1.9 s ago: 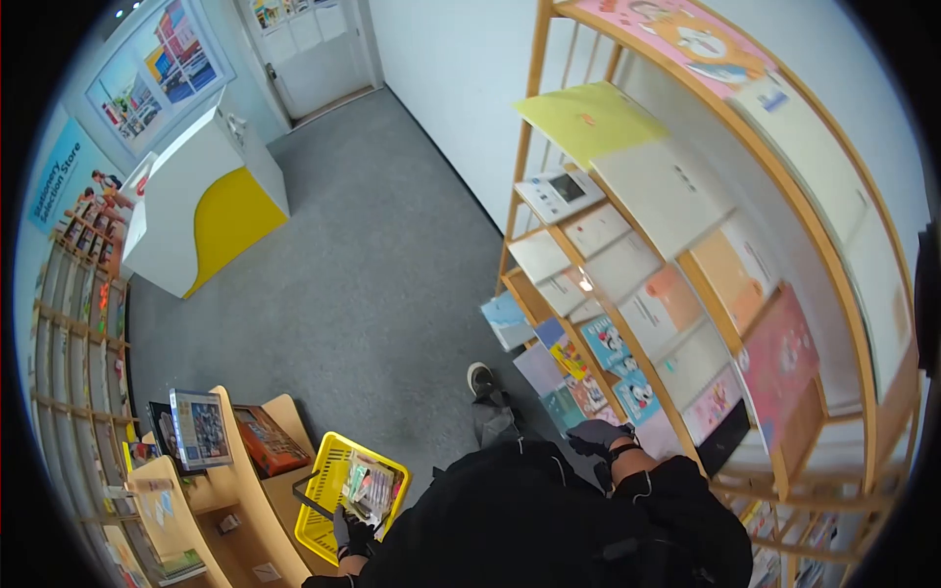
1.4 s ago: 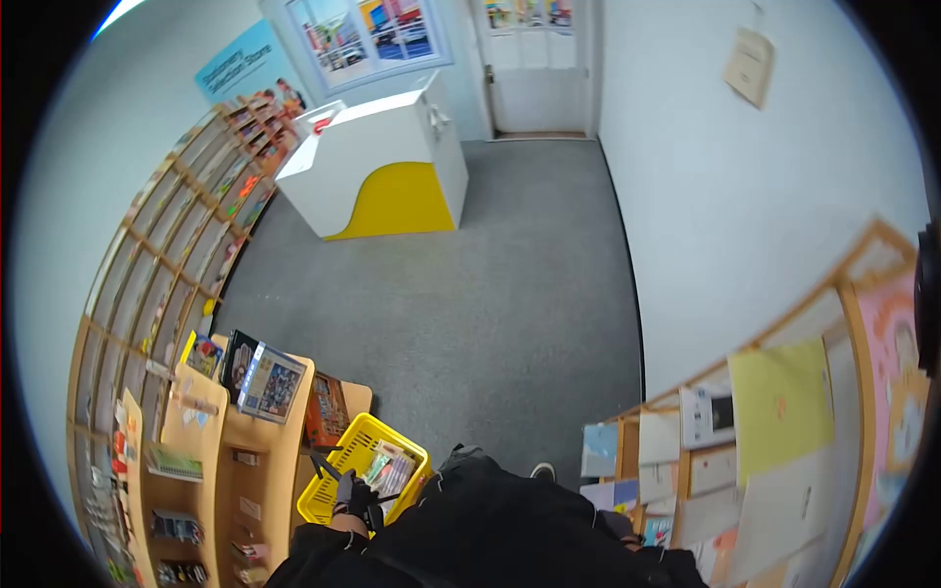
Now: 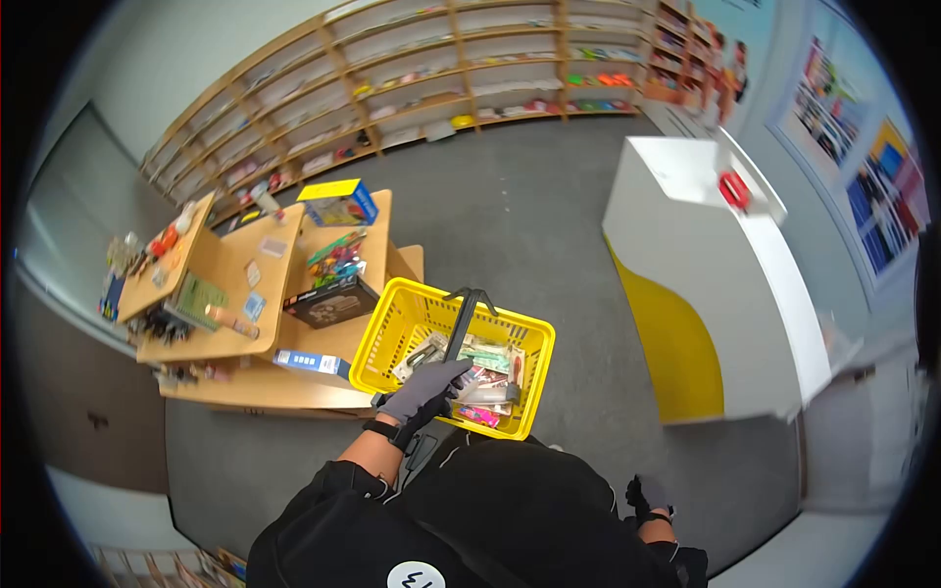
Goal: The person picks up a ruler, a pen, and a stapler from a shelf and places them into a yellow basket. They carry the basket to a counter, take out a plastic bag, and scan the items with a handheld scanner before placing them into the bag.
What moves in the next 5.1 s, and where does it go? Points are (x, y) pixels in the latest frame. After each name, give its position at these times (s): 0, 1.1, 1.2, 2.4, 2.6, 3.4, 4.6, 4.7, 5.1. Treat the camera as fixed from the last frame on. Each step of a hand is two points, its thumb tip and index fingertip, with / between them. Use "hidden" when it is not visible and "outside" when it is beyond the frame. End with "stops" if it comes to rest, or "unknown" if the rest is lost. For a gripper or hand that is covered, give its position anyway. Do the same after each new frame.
yellow shopping basket: (453, 357) (517, 106) (522, 97) (676, 58) (698, 76) (726, 134) (731, 114) (731, 116) (728, 123)
left hand: (464, 350)/(462, 369) (512, 101)/(507, 108) (513, 89)/(509, 95) (667, 43)/(662, 44) (691, 55)/(686, 55) (730, 93)/(724, 96) (738, 97)/(735, 101) (743, 102)/(740, 105) (743, 109)/(746, 113)
right hand: (637, 468)/(630, 476) (613, 225)/(615, 237) (615, 201)/(614, 211) (667, 73)/(665, 81) (681, 84)/(679, 91) (698, 120)/(692, 127) (713, 97)/(712, 102) (712, 98)/(710, 103) (733, 108)/(727, 109)

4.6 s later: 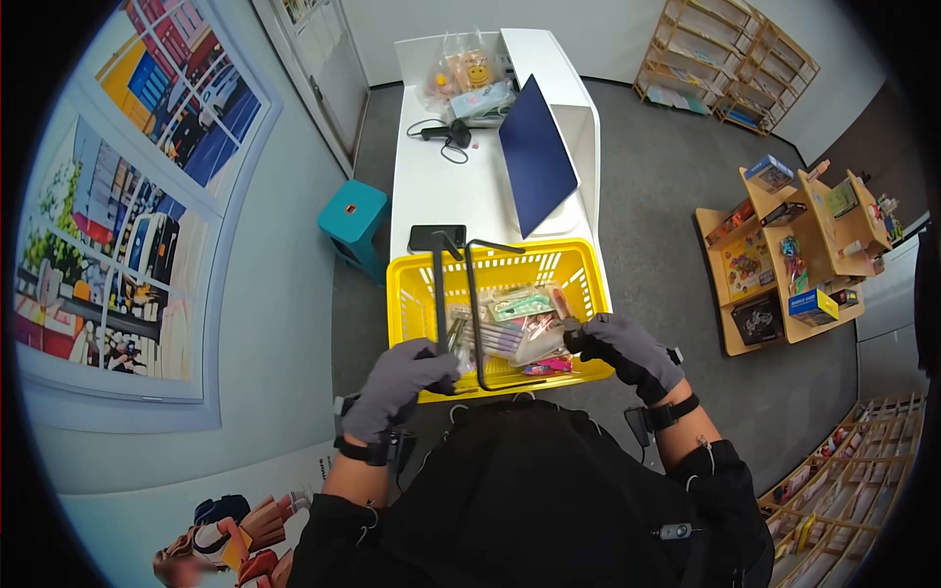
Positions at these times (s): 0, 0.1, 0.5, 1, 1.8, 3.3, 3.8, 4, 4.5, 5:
yellow shopping basket: (500, 318) (501, 317) (504, 315) (507, 316) (497, 317) (518, 300) stops
black power bank: (437, 237) (437, 237) (437, 237) (437, 237) (437, 237) (463, 219) (457, 218) stops
black handheld barcode scanner: (451, 134) (451, 134) (451, 134) (451, 134) (451, 134) (451, 134) (451, 134) (451, 134) (451, 134) (475, 127)
left hand: (452, 357)/(454, 363) (424, 355)/(427, 363) (405, 366)/(387, 372) (401, 365)/(392, 364) (384, 355)/(385, 364) (446, 221)/(470, 212) (458, 200)/(478, 196) (452, 163)/(466, 156) (457, 131)/(466, 117) (467, 126)/(470, 126)
right hand: (580, 323)/(566, 334) (579, 326)/(567, 338) (477, 342)/(479, 359) (578, 330)/(566, 330) (598, 345)/(627, 324) (462, 373)/(468, 370) (449, 357)/(459, 380) (455, 365)/(469, 403) (469, 321)/(491, 351) (474, 314)/(496, 333)

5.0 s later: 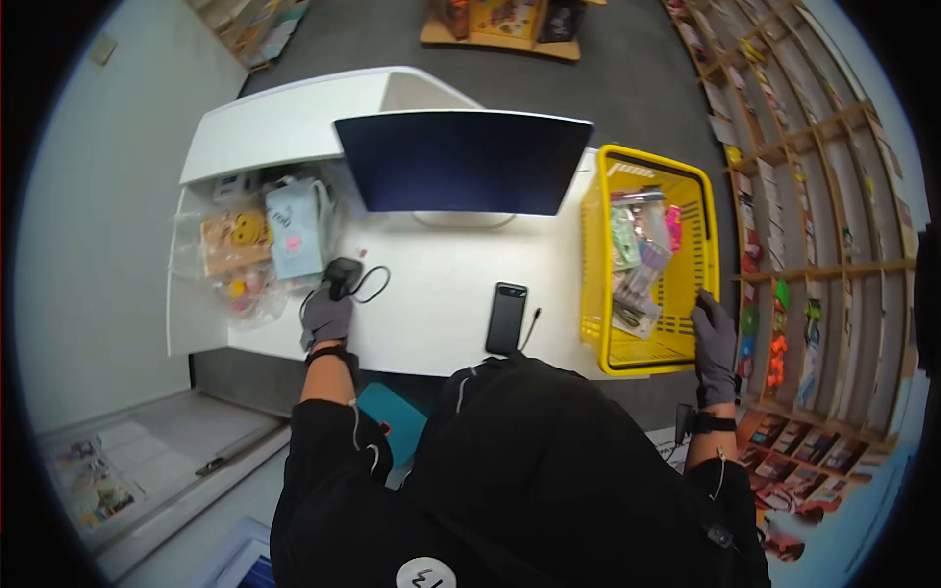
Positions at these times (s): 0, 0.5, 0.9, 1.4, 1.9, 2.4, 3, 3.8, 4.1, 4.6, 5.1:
black handheld barcode scanner: (341, 278) (371, 316) (406, 357) (381, 344) (348, 324) stops
clear smiley-face plastic bag: hidden hidden hidden hidden hidden hidden (237, 199) (310, 316) (447, 330) (562, 358) (559, 342)
left hand: (348, 289)/(343, 286) (378, 337)/(369, 340) (418, 381)/(405, 383) (384, 369)/(372, 370) (334, 336)/(323, 332) (284, 169)/(275, 164) (221, 207)/(231, 209) (196, 354)/(190, 309) (274, 334)/(263, 297) (485, 350)/(460, 297) (401, 324)/(424, 319)
right hand: (704, 311)/(708, 293) (660, 287)/(655, 272) (652, 283)/(655, 250) (653, 294)/(656, 265) (664, 312)/(678, 292) (684, 328)/(696, 310) (674, 312)/(685, 296) (533, 292)/(485, 273) (608, 272)/(573, 246) (661, 322)/(631, 287) (667, 343)/(652, 309)

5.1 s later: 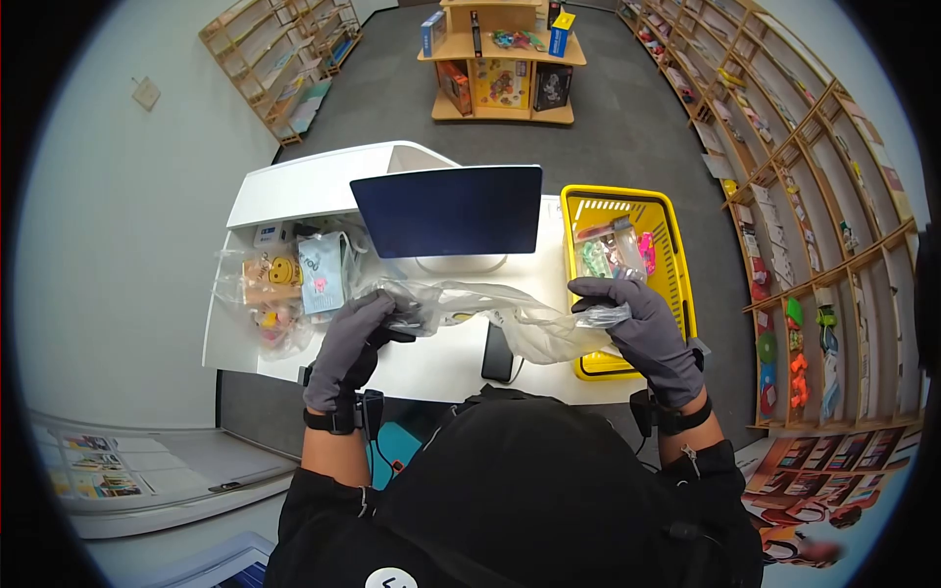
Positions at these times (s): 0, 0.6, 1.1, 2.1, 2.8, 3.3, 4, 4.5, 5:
black power bank: (498, 353) (498, 353) (501, 348) (506, 339) (533, 240) (536, 256) stops
clear smiley-face plastic bag: (500, 316) (503, 339) (463, 318) (652, 239) (708, 273) (553, 255) (453, 330) (422, 328) (421, 347)
left hand: (388, 304)/(405, 303) (416, 324)/(432, 304) (398, 335)/(430, 308) (521, 364)/(491, 323) (537, 272)/(522, 252) (424, 241)/(413, 209) (415, 306)/(418, 302) (408, 308)/(417, 307) (395, 308)/(405, 307)
right hand: (597, 316)/(576, 287) (600, 321)/(576, 275) (509, 363)/(502, 305) (691, 302)/(694, 271) (734, 342)/(742, 319) (611, 310)/(627, 268) (520, 327)/(489, 316) (450, 365)/(439, 335) (441, 344)/(430, 304)

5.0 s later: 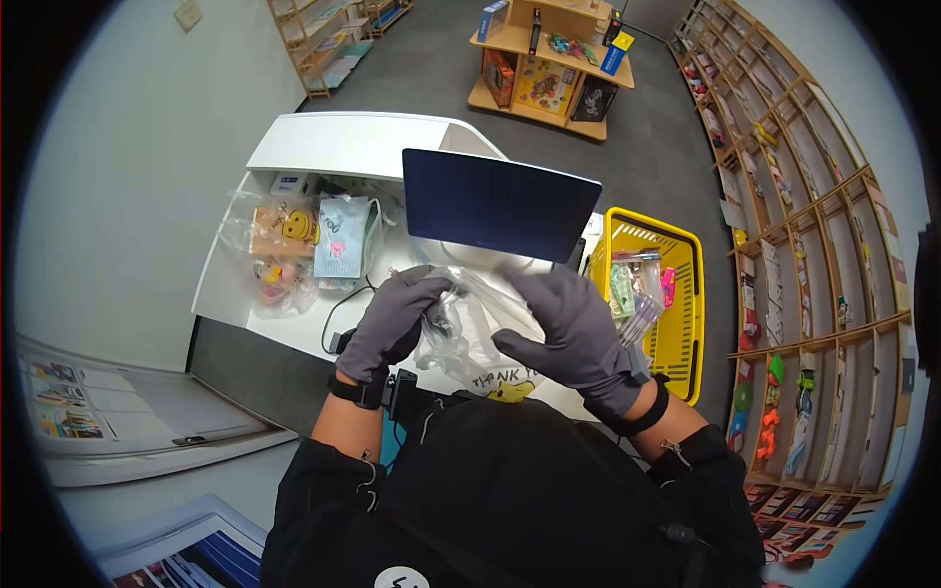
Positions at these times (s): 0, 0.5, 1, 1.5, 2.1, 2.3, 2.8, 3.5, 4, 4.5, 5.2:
clear smiley-face plastic bag: (473, 335) (474, 329) (480, 319) (466, 315) (471, 280) (478, 263) (483, 284) (482, 297) (484, 315) (501, 309) (486, 316)
left hand: (441, 287)/(450, 287) (429, 273)/(426, 255) (475, 350)/(481, 320) (472, 352)/(484, 318) (457, 273)/(469, 262) (380, 257)/(384, 245) (487, 310)/(489, 298) (478, 316)/(474, 288) (474, 321)/(475, 295) (485, 276)/(497, 283) (356, 302)/(351, 297)
right hand: (504, 337)/(496, 292) (527, 296)/(528, 292) (530, 290)/(533, 278) (499, 325)/(496, 312) (508, 301)/(502, 285) (580, 272)/(568, 253) (545, 284)/(535, 272) (503, 322)/(508, 306) (506, 334)/(513, 321) (523, 318)/(527, 305) (628, 266)/(640, 259)

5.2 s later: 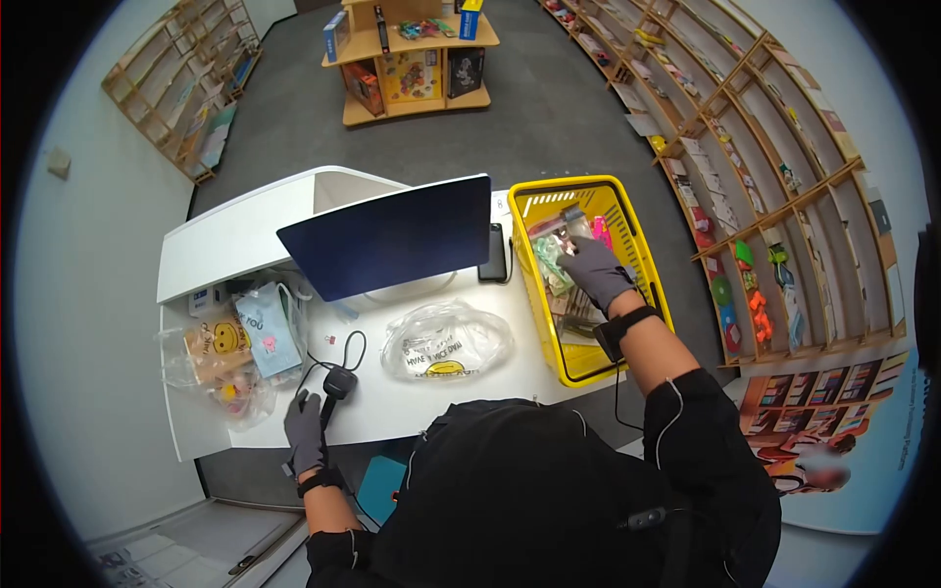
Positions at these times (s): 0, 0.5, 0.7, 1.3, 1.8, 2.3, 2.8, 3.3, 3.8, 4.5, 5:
black handheld barcode scanner: (337, 388) (339, 397) (345, 390) (340, 389) (397, 425) (355, 397) (358, 402) (338, 404) (356, 397) (388, 409) (376, 405)
green packaged ruler set: (551, 262) (547, 270) (555, 266) (594, 287) (526, 353) (464, 386) (438, 368) (424, 355) (426, 352) (422, 360) (421, 365)
left hand: (315, 396)/(309, 391) (332, 405)/(307, 395) (351, 397)/(334, 382) (353, 405)/(345, 404) (419, 442)/(398, 420) (374, 420)/(362, 413) (369, 419)/(365, 419) (352, 418)/(351, 421) (371, 417)/(362, 406) (396, 438)/(383, 411) (386, 433)/(372, 410)
right hand: (559, 255)/(569, 240) (548, 292)/(562, 287) (560, 303)/(567, 293) (602, 319)/(600, 323) (563, 385)/(567, 382) (490, 402)/(504, 401) (462, 362)/(468, 357) (469, 369)/(468, 367) (470, 369)/(468, 364) (469, 374)/(467, 370) (469, 378)/(467, 375)

